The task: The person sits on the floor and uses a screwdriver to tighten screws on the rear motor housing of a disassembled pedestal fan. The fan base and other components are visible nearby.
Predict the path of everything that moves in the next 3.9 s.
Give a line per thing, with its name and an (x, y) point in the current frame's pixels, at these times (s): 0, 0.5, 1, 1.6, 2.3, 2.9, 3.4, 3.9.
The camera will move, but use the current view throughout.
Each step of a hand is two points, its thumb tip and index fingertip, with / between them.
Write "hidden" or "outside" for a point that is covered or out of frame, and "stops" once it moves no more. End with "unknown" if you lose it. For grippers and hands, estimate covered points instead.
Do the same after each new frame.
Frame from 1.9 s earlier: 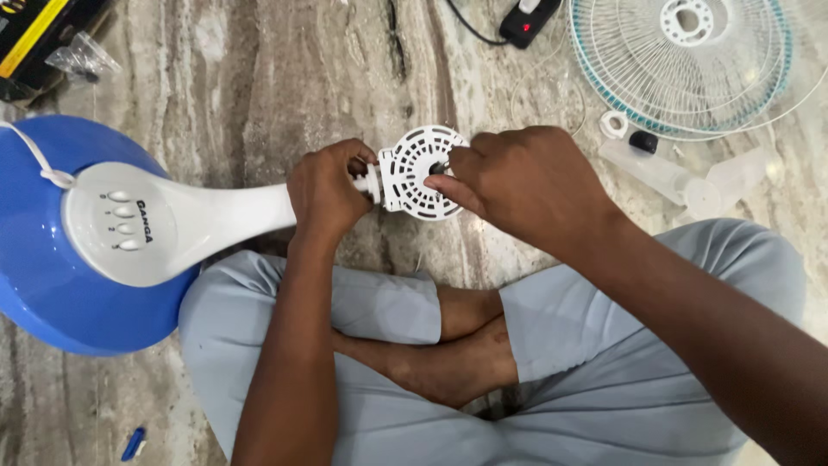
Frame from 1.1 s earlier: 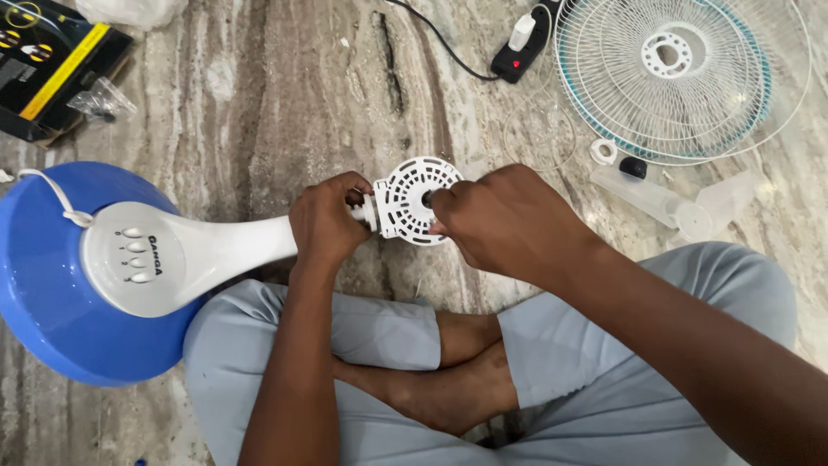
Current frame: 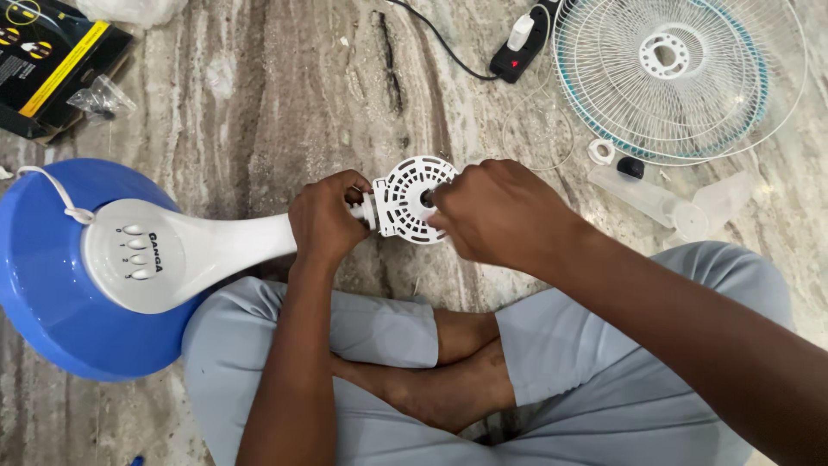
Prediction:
right hand: (441, 218)/(470, 221) (443, 237)/(454, 226) (438, 223)/(471, 226) (452, 231)/(448, 215) (436, 201)/(460, 209) (463, 236)/(462, 228) (447, 235)/(468, 233) (432, 213)/(458, 225)

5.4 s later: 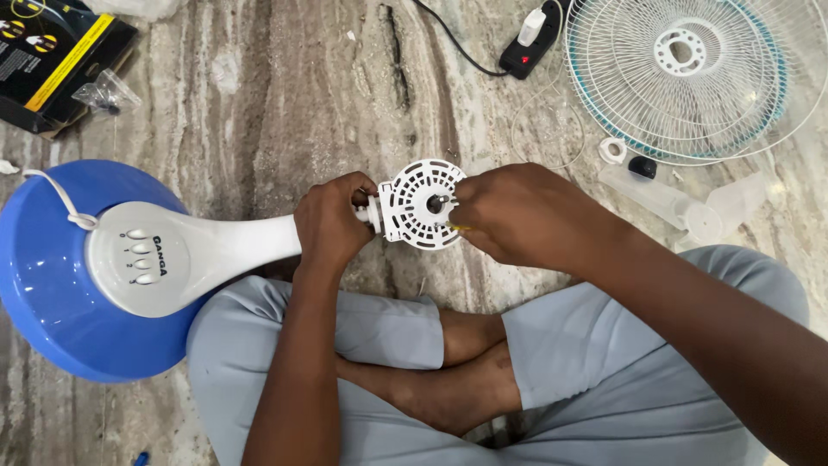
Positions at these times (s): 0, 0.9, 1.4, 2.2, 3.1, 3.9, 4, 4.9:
yellow-handled screwdriver: (459, 228) hidden hidden hidden (471, 164) (480, 170) (511, 147) (474, 189)
left hand: (382, 218)/(373, 193) (380, 221)/(374, 194) (381, 219)/(373, 194) (379, 222)/(373, 195) (375, 222)/(366, 192) (419, 245)/(415, 168) (420, 246)/(417, 170) (423, 245)/(420, 178)
right hand: (465, 233)/(473, 231) (469, 216)/(472, 220) (472, 217)/(477, 219) (453, 239)/(456, 238) (437, 258)/(455, 158) (485, 187)/(465, 157) (512, 155)/(511, 157) (481, 194)/(479, 193)

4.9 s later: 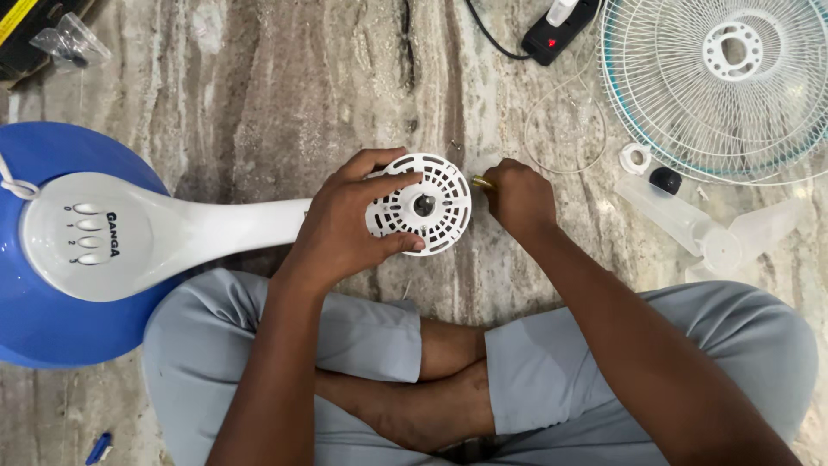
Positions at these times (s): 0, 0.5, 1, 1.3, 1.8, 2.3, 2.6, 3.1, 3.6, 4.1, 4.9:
yellow-handled screwdriver: (483, 183) (513, 152) (514, 168) (522, 166) (550, 139) (500, 166) (493, 182) (503, 173) (492, 195) (498, 188) (496, 180)
white fan body with blue base: (213, 229) (212, 231) (218, 228) (221, 224) (225, 225) (226, 228) stops
small metal screw: hidden hidden hidden (469, 167) (495, 148) (482, 159) (475, 166) (465, 176) (457, 200) (461, 196) (454, 193)
left hand: (419, 252)/(420, 177) (418, 252)/(419, 179) (421, 248)/(421, 182) (424, 245)/(419, 180) (428, 265)/(411, 145) (430, 258)/(409, 156) (431, 262)/(401, 164) (432, 262)/(408, 166) (462, 254)/(428, 164) (458, 251)/(432, 173) (453, 227)/(441, 197)
right hand: (489, 189)/(487, 187) (486, 152)/(487, 143) (471, 167)/(470, 158) (479, 174)/(476, 162) (505, 150)/(506, 144) (481, 176)/(474, 170) (470, 202)/(455, 169) (479, 176)/(469, 166) (467, 205)/(464, 195) (471, 203)/(468, 191) (458, 200)/(459, 188)

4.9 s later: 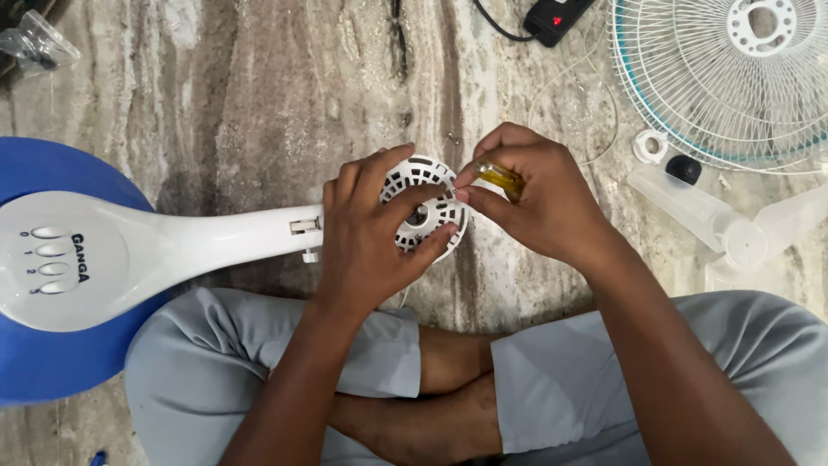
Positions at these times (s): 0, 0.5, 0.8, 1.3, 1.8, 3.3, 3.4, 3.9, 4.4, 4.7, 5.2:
yellow-handled screwdriver: (499, 179) (483, 192) (473, 200) (465, 203) (464, 207) (463, 205) (470, 203) (482, 200) (468, 207) (462, 211) (457, 213)
small metal screw: (452, 193) (438, 199) (435, 205) hidden hidden hidden hidden (442, 210) hidden hidden hidden
left hand: (451, 231)/(437, 197) (452, 232)/(434, 187) (451, 232)/(431, 187) (450, 233)/(430, 186) (450, 233)/(430, 183) (442, 229)/(428, 196) (443, 230)/(427, 195) (454, 236)/(423, 165) stops
right hand: (456, 201)/(458, 187) (450, 214)/(447, 201) (448, 220)/(439, 208) (455, 221)/(446, 208) (456, 222)/(444, 208) (459, 226)/(453, 204) (457, 224)/(458, 206) (459, 218)/(455, 206) (460, 225)/(456, 209) (458, 229)/(450, 209) (455, 226)/(443, 208)

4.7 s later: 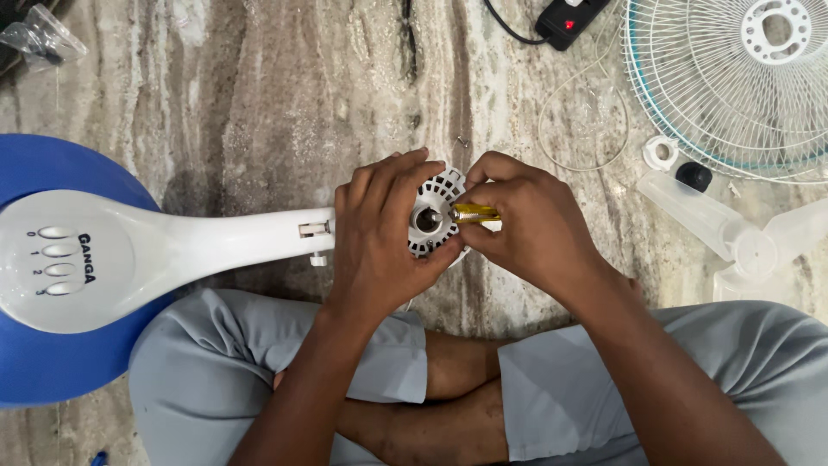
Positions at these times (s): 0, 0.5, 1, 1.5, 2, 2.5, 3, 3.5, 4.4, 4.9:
yellow-handled screwdriver: (474, 214) (468, 215) (503, 136) (522, 173) (501, 195) (489, 200) (477, 210) (470, 207) (467, 220) (473, 221)
left hand: (456, 240)/(437, 166) (462, 237)/(435, 168) (460, 225)/(441, 207) (452, 221)/(442, 211) (451, 227)/(444, 212) (452, 228)/(442, 211) (451, 226)/(443, 210) (453, 225)/(443, 208) (448, 224)/(437, 210) (445, 231)/(442, 202)
right hand: (469, 231)/(461, 211) (466, 228)/(455, 210) (492, 170)/(483, 136) (512, 186)/(520, 160) (505, 203)/(492, 181) (504, 213)/(472, 169) (455, 228)/(469, 167) (471, 217)/(468, 180) (465, 224)/(449, 200) (445, 239)/(483, 205)

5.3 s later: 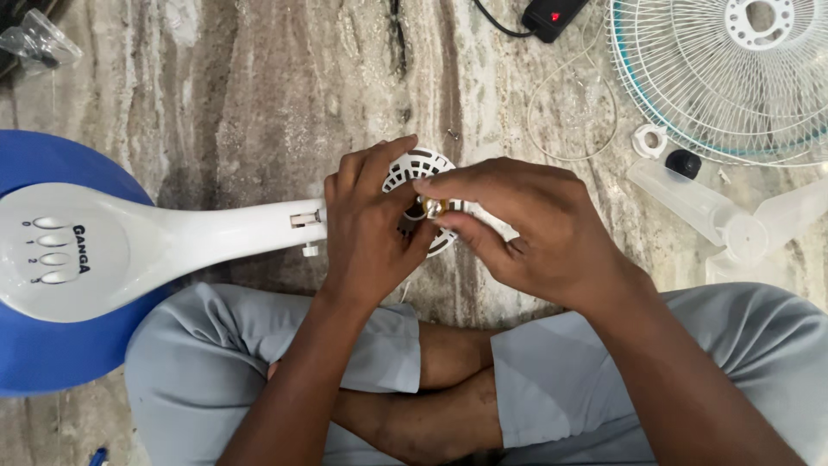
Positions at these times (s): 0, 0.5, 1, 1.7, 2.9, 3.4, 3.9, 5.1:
yellow-handled screwdriver: (433, 206) (458, 188) (445, 200) (443, 204) (452, 190) (446, 193) stops
left hand: (433, 219)/(422, 196) (441, 208)/(429, 193) (436, 213)/(427, 197) (430, 215)/(428, 185) (443, 213)/(429, 194) (446, 212)/(431, 192) (445, 212)/(433, 187) (442, 202)/(432, 188)
right hand: (442, 220)/(426, 185) (448, 194)/(460, 172) (435, 212)/(430, 178) (429, 223)/(450, 190) (454, 185)/(453, 170) (452, 202)/(432, 175) (435, 212)/(450, 178) (500, 218)/(475, 198)

